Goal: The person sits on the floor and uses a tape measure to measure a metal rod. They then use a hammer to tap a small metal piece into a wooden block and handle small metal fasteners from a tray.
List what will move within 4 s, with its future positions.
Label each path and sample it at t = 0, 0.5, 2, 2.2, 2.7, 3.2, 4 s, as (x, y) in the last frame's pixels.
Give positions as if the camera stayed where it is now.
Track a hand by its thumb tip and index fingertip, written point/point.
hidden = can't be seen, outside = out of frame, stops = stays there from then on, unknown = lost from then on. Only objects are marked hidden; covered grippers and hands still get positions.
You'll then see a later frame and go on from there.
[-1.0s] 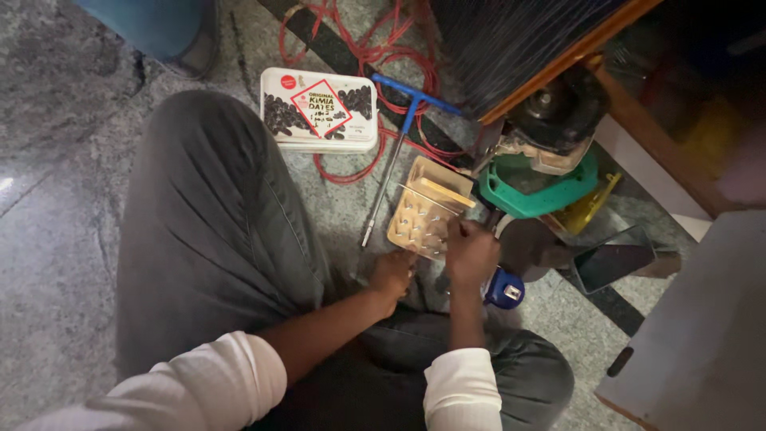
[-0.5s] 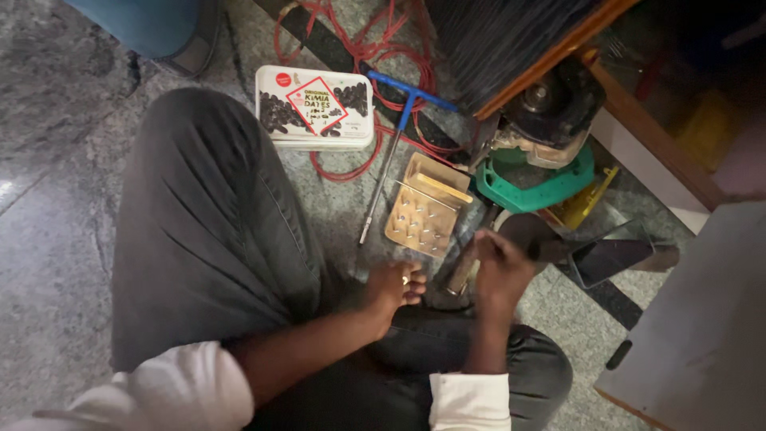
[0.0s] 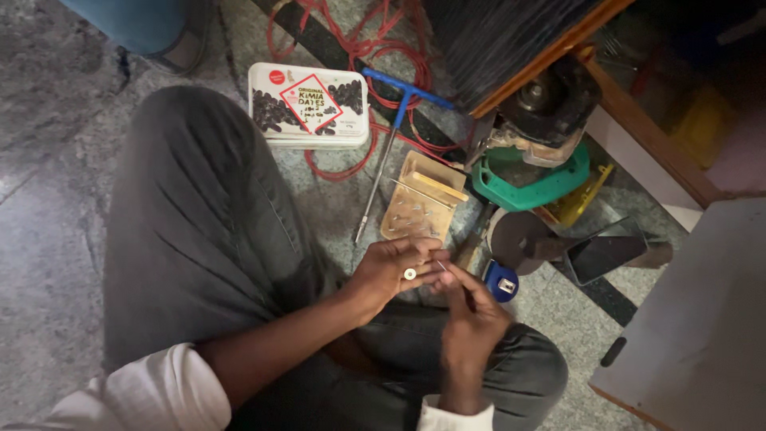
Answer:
small white washers: (409, 274) (406, 272) (409, 266) (412, 252) (407, 275) hidden hidden
left hand: (423, 248)/(438, 247) (424, 251)/(432, 246) (429, 246)/(434, 251) (434, 255)/(443, 253) (419, 252)/(428, 258) (420, 264)/(421, 268) (406, 248)/(407, 265)
right hand: (446, 275)/(450, 264) (443, 269)/(447, 257) (438, 271)/(441, 261) (442, 270)/(450, 257) (467, 260)/(471, 252) (452, 220)/(450, 216) (446, 218)/(447, 213)

